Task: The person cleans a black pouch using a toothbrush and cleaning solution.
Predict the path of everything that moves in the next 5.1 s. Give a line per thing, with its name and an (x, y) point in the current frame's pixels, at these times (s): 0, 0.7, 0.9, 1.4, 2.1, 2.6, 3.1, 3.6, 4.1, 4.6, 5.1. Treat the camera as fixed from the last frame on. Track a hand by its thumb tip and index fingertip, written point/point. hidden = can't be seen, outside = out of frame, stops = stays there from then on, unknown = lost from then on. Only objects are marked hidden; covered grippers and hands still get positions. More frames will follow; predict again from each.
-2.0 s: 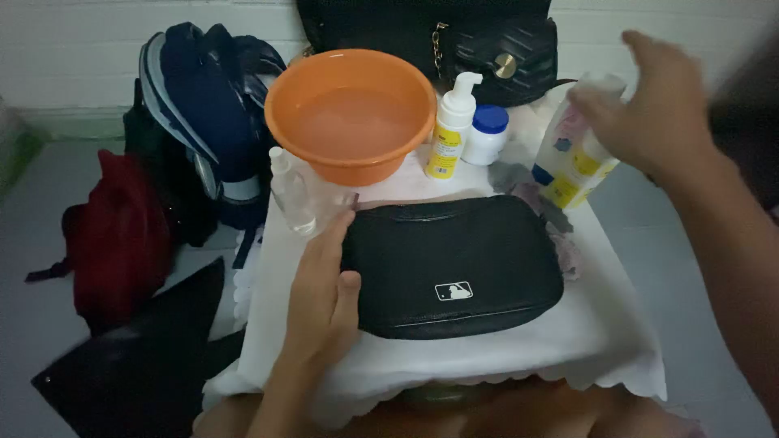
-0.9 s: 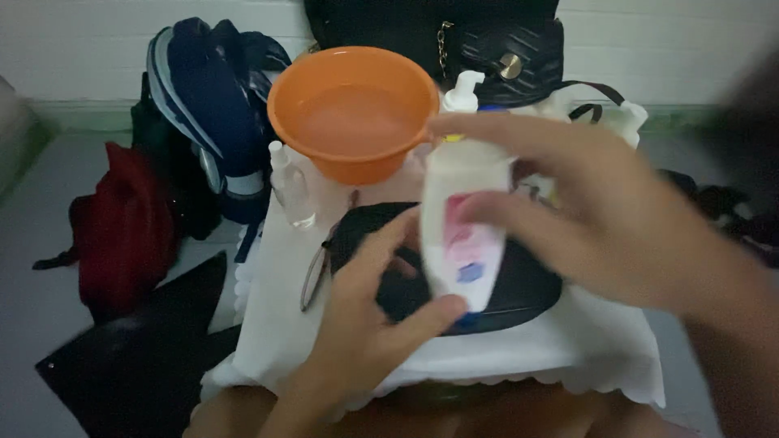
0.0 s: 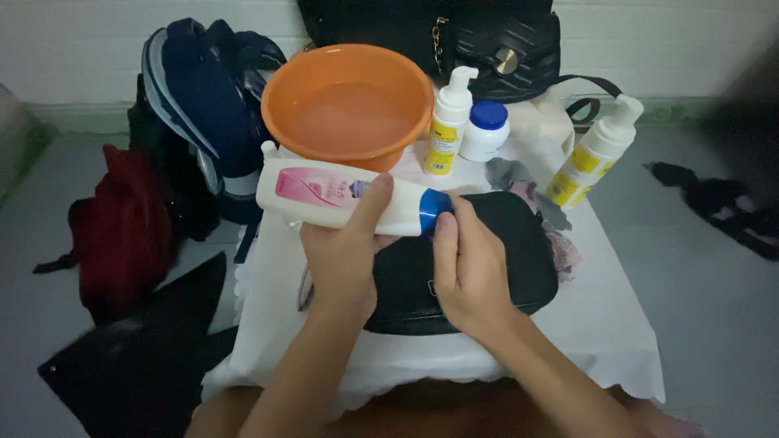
white bottle with pink label and blue cap: (353, 198) (363, 168) (369, 159) (398, 150) (381, 147) (353, 169) (366, 167) (395, 161) (435, 176) (492, 173) (588, 68)
left hand: (390, 177)/(350, 178) (411, 180)/(393, 165) (418, 187)/(380, 134) (455, 167)/(429, 130) (442, 158)/(418, 128) (390, 153)/(353, 153) (413, 171)/(365, 142) (465, 186)/(397, 135) (484, 218)/(461, 192) (497, 226)/(495, 162) (269, 234)/(270, 222)
right hand: (447, 214)/(425, 200) (551, 176)/(549, 157) (580, 199)/(572, 188) (560, 206)/(558, 194) (559, 203)/(557, 194) (562, 197)/(557, 178) (429, 225)/(451, 202) (446, 226)/(452, 212) (462, 257)/(459, 220) (495, 207)/(483, 113) (595, 48)/outside

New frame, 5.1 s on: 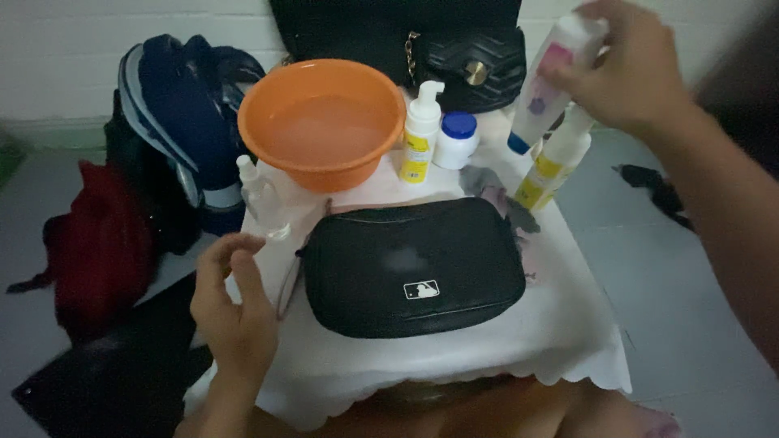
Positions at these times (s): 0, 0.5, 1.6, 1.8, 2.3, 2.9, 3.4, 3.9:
white bottle with pink label and blue cap: (553, 83) (531, 125) stops
purple and white toothbrush: (297, 264) (297, 264) (319, 302) (360, 314) (356, 324) (348, 318) (358, 298) (338, 315)
left hand: (246, 252)/(247, 240) (265, 266)/(261, 254) (289, 349)/(288, 313) (335, 358)/(339, 327) (335, 358)/(342, 333) (325, 345)/(333, 320) (339, 326)/(341, 301) (317, 346)/(326, 321)
right hand: (557, 65)/(581, 11) (546, 98)/(565, 67) (533, 209)/(521, 196) (516, 216)/(510, 199) (507, 219)/(500, 205) (502, 231)/(495, 203) stops

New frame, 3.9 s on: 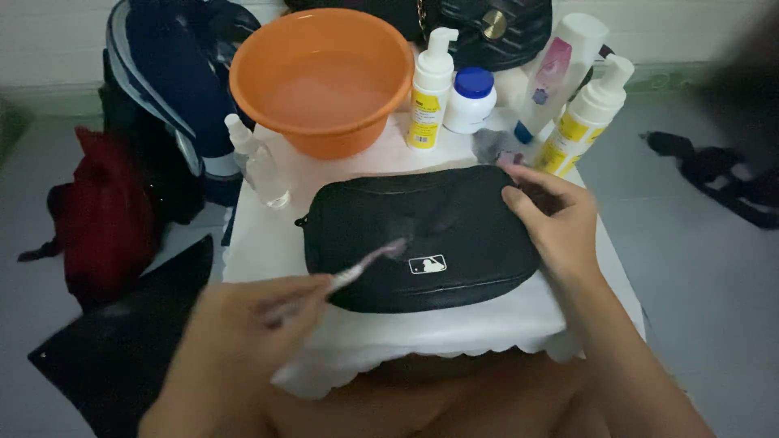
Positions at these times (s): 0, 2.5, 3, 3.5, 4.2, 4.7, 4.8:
purple and white toothbrush: (337, 282) (345, 250) (345, 250) (342, 250) (361, 289) (391, 285) (378, 300)

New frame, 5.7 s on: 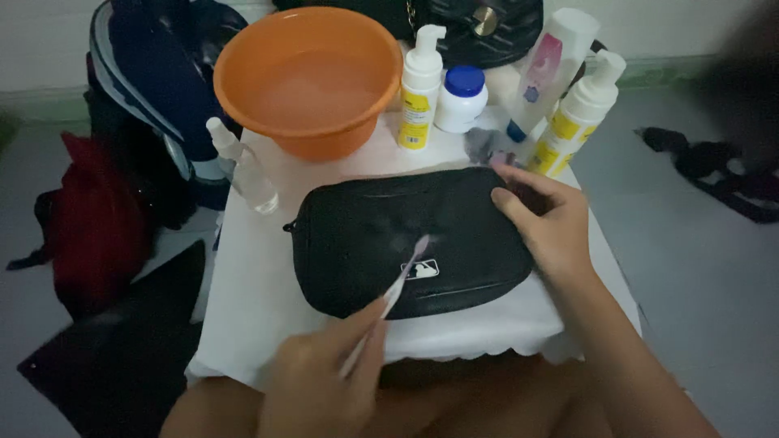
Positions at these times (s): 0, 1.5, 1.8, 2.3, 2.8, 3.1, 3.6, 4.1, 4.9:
purple and white toothbrush: (387, 303) (357, 308) (364, 292) (356, 294) (351, 300) (365, 290) (351, 290) (350, 320) (375, 318)
left hand: (369, 340)/(374, 311) (363, 320)/(367, 318) (363, 307)/(367, 314) (353, 305)/(358, 309) (348, 306)/(357, 310) (352, 306)/(357, 308) (351, 301)/(357, 302) (351, 326)/(360, 310) (367, 333)/(372, 315)

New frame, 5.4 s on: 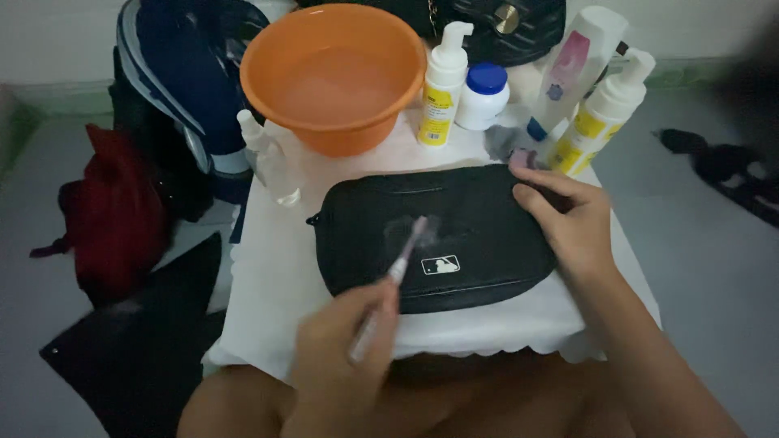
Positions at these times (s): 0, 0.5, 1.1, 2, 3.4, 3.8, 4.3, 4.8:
purple and white toothbrush: (389, 285) (375, 289) (385, 280) (380, 299) (406, 310) (379, 333) (396, 294) (361, 341)
left hand: (386, 313)/(385, 290) (380, 309)/(386, 294) (386, 310)/(390, 294) (380, 326)/(380, 304) (397, 331)/(399, 317) (374, 339)/(382, 325) (387, 324)/(386, 302) (347, 364)/(349, 349)

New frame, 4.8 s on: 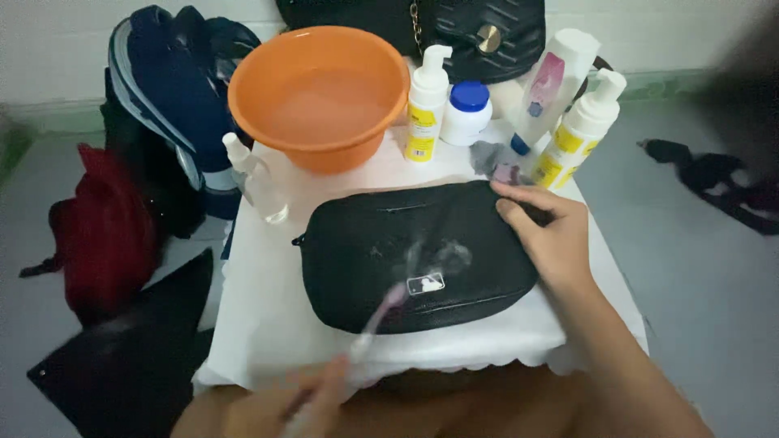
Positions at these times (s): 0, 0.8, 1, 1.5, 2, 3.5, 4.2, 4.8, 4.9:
purple and white toothbrush: (352, 356) (319, 305) (298, 318) (338, 270) (317, 268) (282, 275) (264, 245) (265, 256) (296, 261)
left hand: (338, 379)/(340, 365) (304, 335)/(316, 314) (287, 333)/(300, 319) (316, 295)/(329, 275) (308, 292)/(317, 274) (270, 289)/(281, 270) (252, 267)/(265, 249) (253, 282)/(266, 262) (271, 285)/(286, 264)

